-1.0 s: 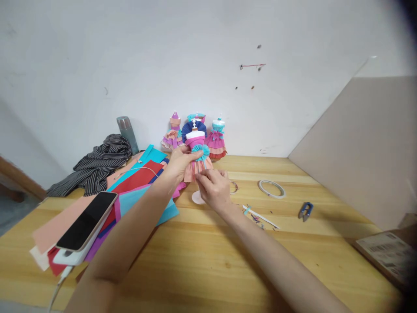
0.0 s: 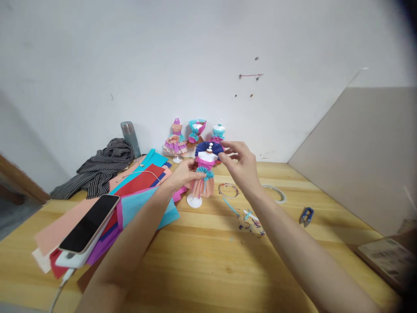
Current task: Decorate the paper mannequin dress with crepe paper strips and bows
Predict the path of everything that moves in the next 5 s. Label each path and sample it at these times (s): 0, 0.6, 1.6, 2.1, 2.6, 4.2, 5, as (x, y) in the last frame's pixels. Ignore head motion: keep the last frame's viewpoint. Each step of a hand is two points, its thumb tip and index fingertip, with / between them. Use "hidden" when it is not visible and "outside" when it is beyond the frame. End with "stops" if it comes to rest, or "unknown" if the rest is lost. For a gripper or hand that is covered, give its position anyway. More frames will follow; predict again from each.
mini mannequin in peach paper dress with navy collar: (203, 175) (202, 174) (196, 170) (198, 169) (198, 168) (201, 167) (202, 164)
left hand: (208, 176)/(206, 166) (208, 176)/(206, 165) (203, 164)/(199, 162) (205, 161)/(199, 160) (206, 162)/(198, 160) (209, 160)/(198, 159) unknown
right hand: (221, 154)/(220, 145) (218, 150)/(219, 140) (209, 186)/(208, 190) (203, 186)/(201, 181) (203, 183)/(199, 185) (205, 187)/(205, 192) (203, 190)/(196, 181)

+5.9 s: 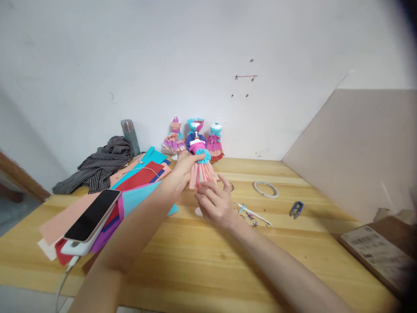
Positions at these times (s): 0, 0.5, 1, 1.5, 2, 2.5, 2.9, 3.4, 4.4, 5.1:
mini mannequin in peach paper dress with navy collar: (201, 162) (203, 163) (200, 165) (199, 167) (196, 165) (201, 168) (201, 168) (214, 164) (236, 161) (246, 161)
blue thread snips: (296, 209) (296, 209) (296, 209) (296, 209) (296, 209) (304, 206) (294, 209) (237, 207) (252, 191) (265, 193)
left hand: (209, 154)/(199, 154) (208, 155)/(204, 152) (206, 158)/(200, 155) (205, 161)/(200, 157) (201, 159)/(197, 156) (204, 160)/(199, 158) (209, 161)/(201, 156) (226, 157)/(216, 151) (251, 154)/(236, 150) (263, 155)/(246, 150)
right hand: (201, 197)/(196, 200) (212, 188)/(211, 192) (212, 181)/(210, 186) (234, 188)/(232, 195) (255, 200)/(249, 197) (303, 217)/(293, 213) (288, 202)/(290, 205) (239, 203)/(231, 214) (242, 188)/(257, 198) (256, 191)/(274, 204)

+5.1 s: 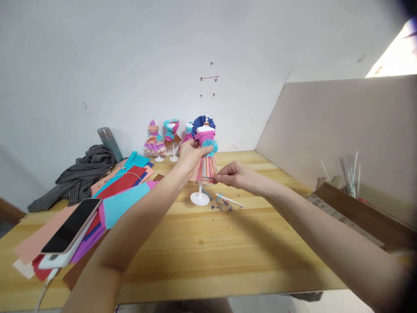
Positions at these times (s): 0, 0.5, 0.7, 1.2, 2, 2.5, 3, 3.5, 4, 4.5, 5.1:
mini mannequin in peach paper dress with navy collar: (206, 154) (180, 151) (176, 155) (174, 155) (168, 157) (166, 162) (165, 162) (168, 163) (175, 167) (182, 170) (183, 170)
blue thread snips: (213, 178) (243, 203) (226, 196) (187, 200) (204, 199) (175, 171) (173, 177) (176, 181) (187, 169) (192, 164) (197, 163)
left hand: (217, 147)/(205, 145) (183, 143)/(180, 142) (180, 147)/(176, 144) (179, 148)/(174, 146) (171, 149)/(167, 147) (170, 156)/(168, 152) (168, 155)/(166, 153) (171, 156)/(169, 154) (181, 162)/(178, 158) (191, 169)/(186, 158) (188, 166)/(187, 158)
right hand: (213, 179)/(229, 187) (241, 203)/(246, 210) (229, 197)/(228, 205) (198, 198)/(200, 204) (211, 193)/(204, 201) (176, 180)/(181, 174) (178, 180)/(180, 179) (186, 181)/(178, 179) (187, 171)/(186, 174) (192, 167)/(187, 164) (197, 166)/(189, 161)

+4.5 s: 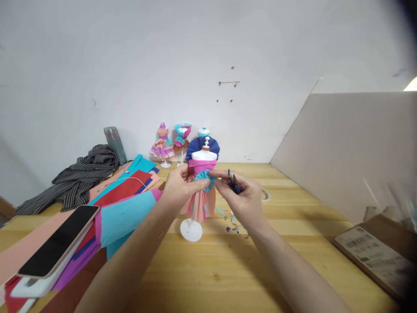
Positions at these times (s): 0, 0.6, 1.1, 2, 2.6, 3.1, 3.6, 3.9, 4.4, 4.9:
mini mannequin in peach paper dress with navy collar: (202, 183) (203, 183) (202, 183) (185, 173) (185, 173) (186, 174) (177, 168) (167, 165) (201, 175) (180, 169)
blue thread snips: (233, 183) (238, 182) (234, 184) (208, 214) (213, 201) (228, 188) (233, 190) (218, 196) (279, 163) (290, 165)
left hand: (216, 184)/(207, 168) (212, 180)/(207, 168) (211, 180)/(207, 169) (190, 164)/(186, 163) (187, 163)/(186, 163) (184, 158)/(190, 165) (173, 154)/(177, 156) (163, 149)/(169, 156) (206, 170)/(200, 158) (184, 167)/(180, 156)
right hand: (215, 181)/(208, 176) (222, 180)/(211, 173) (219, 182)/(210, 175) (201, 200)/(195, 205) (204, 197)/(198, 202) (206, 188)/(203, 190) (223, 194)/(210, 193) (213, 197)/(214, 209) (258, 167)/(247, 166) (261, 168)/(254, 169)

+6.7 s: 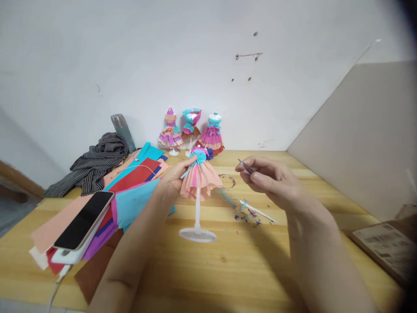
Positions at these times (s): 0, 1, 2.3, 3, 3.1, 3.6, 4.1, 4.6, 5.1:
mini mannequin in peach paper dress with navy collar: hidden (191, 161) (213, 171) (219, 177) (217, 175) (205, 167) (201, 167) (200, 172) (208, 169)
blue thread snips: (248, 169) (234, 209) (264, 161) (257, 156) (249, 156) (238, 169) (241, 164) (245, 160) (247, 162)
right hand: (248, 176)/(239, 172) (231, 215)/(237, 221) (244, 167)/(244, 163) (258, 160)/(243, 159) (253, 160)/(240, 162) (238, 167)/(232, 170) (235, 165)/(249, 178) (242, 164)/(236, 167) (248, 170)/(231, 157)

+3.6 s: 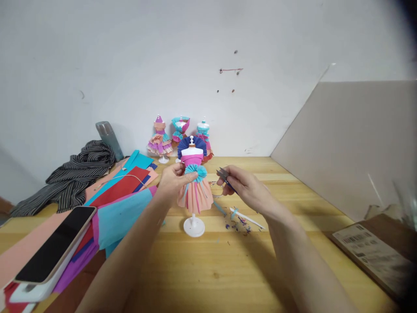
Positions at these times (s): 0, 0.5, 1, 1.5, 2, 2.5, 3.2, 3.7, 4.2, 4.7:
mini mannequin in peach paper dress with navy collar: (194, 177) (190, 177) (188, 183) (196, 180) (201, 185) (206, 189) (209, 189) stops
blue thread snips: (226, 178) (229, 174) (233, 169) (234, 173) (234, 187) (242, 188) (244, 190) stops
left hand: (202, 173)/(196, 168) (195, 172)/(192, 169) (187, 177)/(187, 173) (202, 176)/(198, 171) (210, 184)/(205, 173) (215, 194)/(212, 181) (215, 196)/(213, 183) (218, 196)/(216, 183) (218, 197)/(214, 187) (218, 197)/(210, 190)
right hand: (226, 177)/(221, 179) (224, 175)/(237, 188) (230, 174)/(225, 176) (235, 181)/(219, 167) (226, 189)/(220, 180) (233, 189)/(226, 185) (235, 191)/(228, 191) stops

